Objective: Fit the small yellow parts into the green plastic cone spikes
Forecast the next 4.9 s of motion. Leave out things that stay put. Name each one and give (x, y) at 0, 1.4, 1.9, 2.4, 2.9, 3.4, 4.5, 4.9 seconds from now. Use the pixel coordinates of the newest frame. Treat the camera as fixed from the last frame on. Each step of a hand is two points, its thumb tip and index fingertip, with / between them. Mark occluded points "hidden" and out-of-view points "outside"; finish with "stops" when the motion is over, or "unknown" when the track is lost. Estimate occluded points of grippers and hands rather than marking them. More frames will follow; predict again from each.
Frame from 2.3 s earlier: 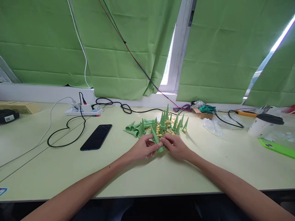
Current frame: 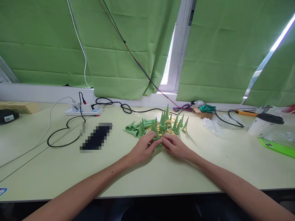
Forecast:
green plastic cone spike: (158, 140) (155, 148) (155, 149) (155, 149) (155, 147) (153, 140) stops
small yellow plastic part: (161, 140) (159, 146) (158, 149) (157, 149) (157, 147) (157, 141) stops
left hand: (161, 140)/(160, 144) (159, 137)/(157, 148) (160, 138)/(160, 150) (160, 138)/(160, 150) (159, 136)/(160, 148) (156, 133)/(149, 143) (157, 134)/(153, 138) (153, 131)/(151, 136)
right hand: (161, 138)/(165, 147) (158, 148)/(163, 153) (159, 151)/(161, 155) (158, 150)/(161, 154) (156, 151)/(163, 154) (168, 132)/(169, 142) (169, 137)/(165, 132) (169, 137)/(165, 133)

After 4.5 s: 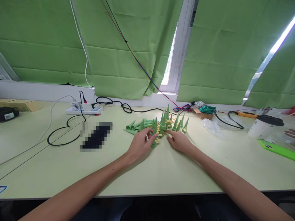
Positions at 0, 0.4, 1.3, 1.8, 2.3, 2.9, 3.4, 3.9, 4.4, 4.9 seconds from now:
left hand: (157, 134)/(153, 137) (153, 131)/(152, 136) (154, 133)/(151, 141) (158, 137)/(157, 143) (158, 138)/(158, 141) (156, 135)/(153, 131) (159, 143)/(156, 141) (159, 143)/(157, 144) (159, 142)/(162, 142) (159, 141)/(162, 140)
right hand: (169, 137)/(165, 132) (169, 137)/(166, 133) (164, 138)/(165, 140) (163, 139)/(162, 140) (162, 140)/(161, 140) (163, 136)/(163, 138) (164, 135)/(164, 137) (164, 135)/(163, 138) (165, 134)/(165, 137) (169, 136)/(170, 140)

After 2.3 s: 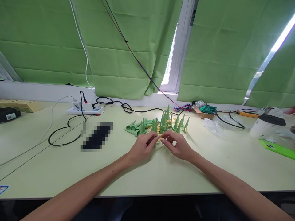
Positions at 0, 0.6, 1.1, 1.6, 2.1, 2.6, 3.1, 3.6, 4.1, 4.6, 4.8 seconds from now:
left hand: (158, 138)/(158, 141) (157, 135)/(153, 131) (159, 143)/(156, 141) (159, 143)/(157, 144) (160, 142)/(162, 142) (160, 141)/(162, 140) (159, 141)/(162, 139) (159, 139)/(160, 139) (159, 139)/(161, 139) (158, 139)/(159, 141) (159, 138)/(159, 141)
right hand: (163, 140)/(162, 140) (164, 136)/(164, 138) (164, 135)/(164, 137) (164, 135)/(163, 138) (166, 134)/(166, 137) (169, 136)/(170, 140) (168, 136)/(169, 140) (165, 136)/(165, 139) (163, 138)/(162, 138) stops

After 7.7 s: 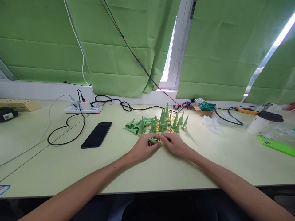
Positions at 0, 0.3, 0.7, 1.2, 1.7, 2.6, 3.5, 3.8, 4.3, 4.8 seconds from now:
right hand: (160, 136)/(168, 145) (160, 136)/(163, 142) (160, 137)/(161, 141) (160, 136)/(165, 144) (160, 137)/(166, 144) (160, 138)/(162, 142) (160, 139)/(162, 143) stops

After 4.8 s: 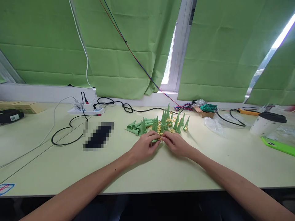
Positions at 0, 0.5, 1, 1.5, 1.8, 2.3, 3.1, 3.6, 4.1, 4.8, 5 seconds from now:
left hand: (160, 141)/(163, 142) (160, 142)/(164, 141) (160, 141)/(163, 141) (160, 142)/(163, 142) (160, 141)/(162, 141) (160, 142)/(162, 143) (159, 142)/(159, 147) stops

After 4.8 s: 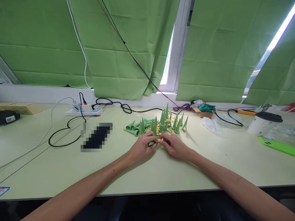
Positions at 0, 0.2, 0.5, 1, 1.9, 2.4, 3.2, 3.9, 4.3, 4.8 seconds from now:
left hand: (158, 141)/(158, 146) (157, 142)/(157, 147) (157, 142)/(158, 147) (158, 143)/(159, 147) (157, 143)/(158, 148) (157, 143)/(158, 148) (157, 143)/(157, 149) (158, 144)/(158, 147) (155, 147)/(161, 149) (157, 147)/(157, 150)
right hand: (160, 141)/(160, 144) (160, 142)/(163, 146) (160, 142)/(163, 147) (160, 141)/(166, 148) (160, 142)/(166, 149) (160, 142)/(166, 149) (160, 142)/(167, 149) (159, 140)/(161, 142) (156, 147)/(155, 143) (157, 143)/(159, 145)

